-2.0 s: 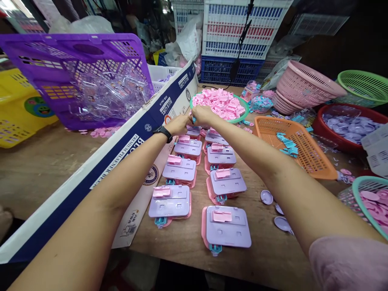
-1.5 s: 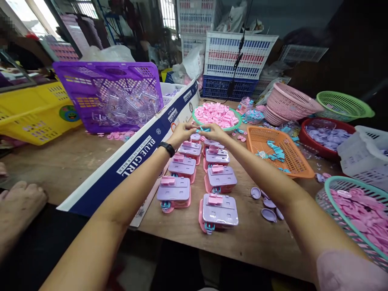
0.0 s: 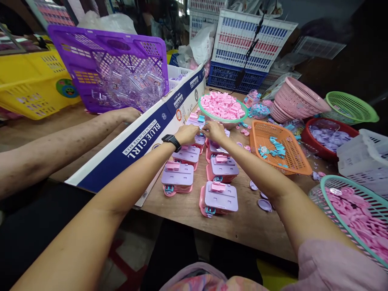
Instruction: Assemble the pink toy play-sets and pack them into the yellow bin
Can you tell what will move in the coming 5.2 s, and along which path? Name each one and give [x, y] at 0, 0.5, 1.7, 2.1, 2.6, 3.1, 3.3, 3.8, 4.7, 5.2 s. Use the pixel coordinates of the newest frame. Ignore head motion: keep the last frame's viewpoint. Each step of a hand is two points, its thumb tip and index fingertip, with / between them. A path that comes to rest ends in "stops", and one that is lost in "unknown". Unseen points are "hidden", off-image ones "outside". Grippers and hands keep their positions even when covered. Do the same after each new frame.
small blue toy sink piece: hidden [203, 126] [195, 146] stops
small blue toy sink piece: hidden hidden hidden hidden [202, 157] [187, 166] [189, 168] [189, 170] [187, 166] [187, 166]
left hand: [191, 140]/[199, 137] [191, 114]/[196, 117] [181, 152]/[194, 151] [181, 154]/[193, 156] [207, 163]/[200, 153] [176, 173]/[187, 167] [173, 181]/[189, 170] [173, 183]/[189, 172] [239, 193]/[240, 191] [219, 199]/[236, 194]
right hand: [201, 130]/[202, 133] [202, 123]/[203, 130] [197, 143]/[197, 144] [196, 144]/[195, 145] [201, 154]/[191, 138] [188, 163]/[191, 165] [185, 164]/[189, 166] [180, 166]/[189, 165] [241, 191]/[237, 188] [236, 187]/[236, 190]

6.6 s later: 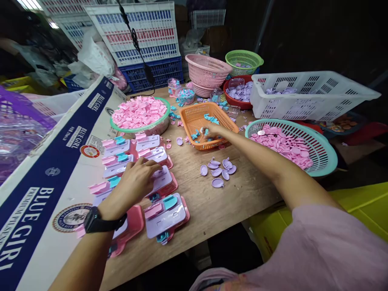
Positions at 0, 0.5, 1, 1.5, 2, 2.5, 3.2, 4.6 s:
small blue toy sink piece: hidden [193, 131] [155, 156] [157, 167] [161, 169] stops
left hand: [149, 176]/[162, 171] [162, 161]/[168, 159] [160, 161]/[159, 153] [152, 173]/[155, 165] [144, 186]/[164, 172] [146, 188]/[165, 176] [144, 165]/[161, 156] [142, 157]/[157, 156]

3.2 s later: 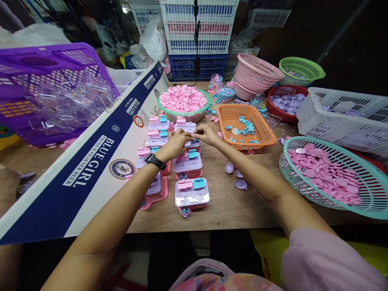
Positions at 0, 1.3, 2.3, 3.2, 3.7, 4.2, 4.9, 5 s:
small blue toy sink piece: hidden [228, 124] [189, 120] stops
purple oval toy piece: hidden hidden hidden hidden hidden [244, 188] [173, 207] [157, 205]
purple oval toy piece: hidden hidden hidden hidden hidden hidden [176, 189] [164, 184]
purple oval toy piece: hidden hidden hidden hidden hidden [237, 199] [162, 191] [153, 186]
left hand: [182, 145]/[196, 142] [182, 137]/[192, 140] [183, 131]/[193, 126] [252, 207]/[257, 207] [244, 187]/[243, 186] [236, 209]/[238, 209] [168, 194]/[167, 194] [157, 184]/[157, 185]
right hand: [192, 136]/[194, 137] [222, 121]/[225, 123] [191, 121]/[191, 125] [284, 175]/[278, 176] [250, 181]/[246, 179] [244, 192]/[239, 189] [186, 214]/[177, 216] [166, 212]/[157, 213]

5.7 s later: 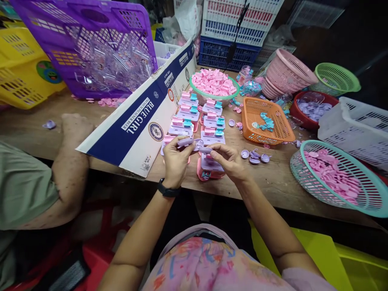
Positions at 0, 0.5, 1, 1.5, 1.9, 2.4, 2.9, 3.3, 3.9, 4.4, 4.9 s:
purple oval toy piece: [205, 150] [207, 153] [203, 162] [209, 172] [209, 169] [209, 166] stops
purple oval toy piece: [198, 145] [198, 148] [197, 148] [195, 156] [193, 163] [190, 172] [166, 153] [165, 154] [164, 157] [166, 153] [168, 149]
purple oval toy piece: [185, 142] [186, 141] [186, 145] [203, 174] [202, 171] [180, 165] [158, 162] [159, 162] [161, 162] [163, 153] [174, 123]
left hand: [198, 141]/[191, 140] [198, 143]/[195, 142] [192, 143]/[193, 144] [200, 175]/[210, 172] [195, 173]/[208, 168] [195, 172]/[187, 167] [156, 163]/[163, 161] [156, 162]/[164, 162] [157, 163]/[164, 163] [157, 156]/[163, 156] [164, 129]/[174, 132]
right hand: [210, 152]/[205, 152] [213, 156]/[210, 157] [210, 166]/[204, 165] [215, 169]/[207, 166] [214, 169]/[206, 167] [197, 176]/[190, 168] [173, 153]/[170, 154] [171, 153]/[166, 151] [170, 158]/[166, 152] [160, 154]/[161, 154] [179, 128]/[175, 130]

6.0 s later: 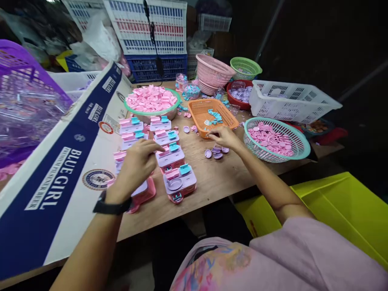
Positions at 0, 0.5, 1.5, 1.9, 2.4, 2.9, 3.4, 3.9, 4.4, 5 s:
purple oval toy piece: hidden [216, 151] [163, 159] stops
purple oval toy piece: hidden hidden [154, 162] [155, 158] [148, 156] [120, 137] [121, 147] [125, 145] [128, 144] [128, 144]
purple oval toy piece: hidden hidden hidden hidden hidden hidden hidden hidden [226, 149] [192, 139]
purple oval toy piece: hidden hidden hidden hidden hidden hidden hidden hidden [219, 151] [188, 139]
left hand: [152, 155]/[167, 155] [205, 154]/[209, 156] [156, 164]/[156, 166] [154, 167]/[156, 167] [150, 160]/[151, 161] [117, 144]/[110, 129] [112, 155]/[129, 146] unknown
right hand: [210, 135]/[208, 139] [217, 149]/[215, 152] [169, 160]/[167, 164] [170, 159]/[168, 161] [159, 154]/[162, 158] [124, 141]/[130, 143] [127, 147]/[130, 144] unknown

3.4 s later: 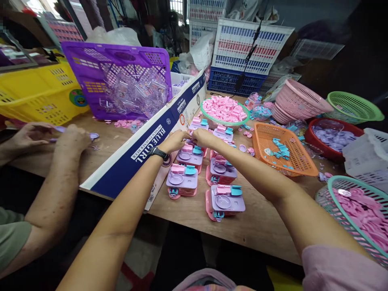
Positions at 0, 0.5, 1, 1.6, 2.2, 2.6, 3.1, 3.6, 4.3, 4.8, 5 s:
purple oval toy piece: hidden hidden [289, 195] [256, 164] [221, 142] [220, 145] [218, 144] [220, 145] [222, 148] [222, 148] hidden
purple oval toy piece: hidden hidden [282, 194] [256, 163] [218, 140] [218, 140] [216, 139] [208, 121] [194, 122] [201, 127] [201, 127]

